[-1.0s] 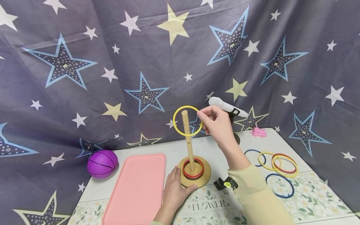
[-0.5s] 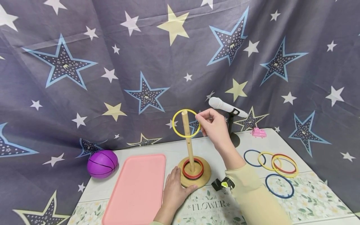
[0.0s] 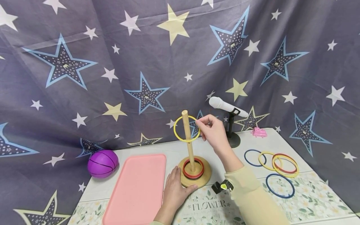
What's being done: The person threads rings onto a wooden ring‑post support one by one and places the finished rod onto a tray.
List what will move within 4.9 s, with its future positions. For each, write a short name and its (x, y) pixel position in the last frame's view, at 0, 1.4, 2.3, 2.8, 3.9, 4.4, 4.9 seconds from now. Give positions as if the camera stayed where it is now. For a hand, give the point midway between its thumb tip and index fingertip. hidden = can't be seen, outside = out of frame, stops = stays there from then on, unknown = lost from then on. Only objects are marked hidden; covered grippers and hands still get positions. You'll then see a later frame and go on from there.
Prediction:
yellow plastic ring: (187, 128) (192, 152) (193, 166) stops
right hand: (193, 123) (197, 147) (196, 157) (197, 160) (199, 157) (206, 154) (221, 152)

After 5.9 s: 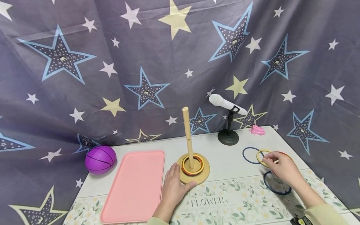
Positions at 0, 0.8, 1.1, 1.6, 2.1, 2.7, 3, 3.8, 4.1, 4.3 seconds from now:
blue plastic ring: (277, 182) (277, 182) (277, 182) (277, 182) (277, 182) (278, 182) (276, 184) (275, 184) (270, 178) (263, 171)
right hand: (258, 158) (273, 170) (273, 173) (273, 174) (274, 174) (275, 174) (276, 176) (274, 174) (268, 169) (261, 163)

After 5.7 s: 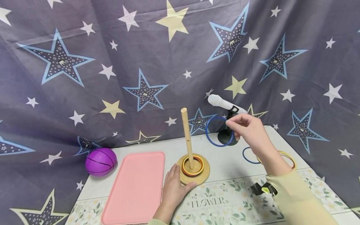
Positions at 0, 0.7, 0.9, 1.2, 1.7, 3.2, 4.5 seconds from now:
blue plastic ring: (220, 131) (197, 119) (192, 118) (189, 118) (188, 124) (192, 147) (193, 163)
right hand: (223, 123) (203, 113) (199, 112) (196, 113) (195, 119) (197, 142) (196, 156)

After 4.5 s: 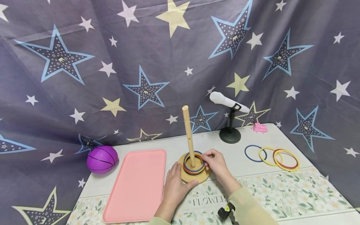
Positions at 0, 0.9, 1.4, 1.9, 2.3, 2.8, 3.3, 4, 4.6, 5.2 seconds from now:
right hand: (198, 155) (198, 156) (204, 155) (214, 152) (230, 149) (249, 146) (264, 147) (279, 149) (291, 151) (293, 154)

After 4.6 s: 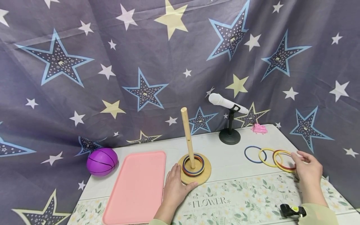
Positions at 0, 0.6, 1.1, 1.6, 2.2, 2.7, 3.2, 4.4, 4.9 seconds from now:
yellow plastic ring: (286, 161) (286, 161) (284, 162) (282, 162) (281, 162) (281, 162) (280, 159) (254, 142) (240, 134)
right hand: (290, 152) (293, 155) (291, 158) (289, 159) (289, 159) (289, 160) (287, 157) (260, 135) (244, 127)

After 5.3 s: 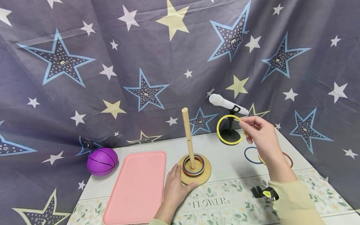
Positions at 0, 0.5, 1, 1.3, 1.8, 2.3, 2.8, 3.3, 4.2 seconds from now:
yellow plastic ring: (231, 130) (219, 124) (205, 121) (199, 120) (188, 117) (188, 121) (188, 129) (190, 140) (193, 153)
right hand: (235, 122) (224, 116) (211, 112) (204, 111) (194, 109) (193, 113) (193, 122) (195, 132) (197, 147)

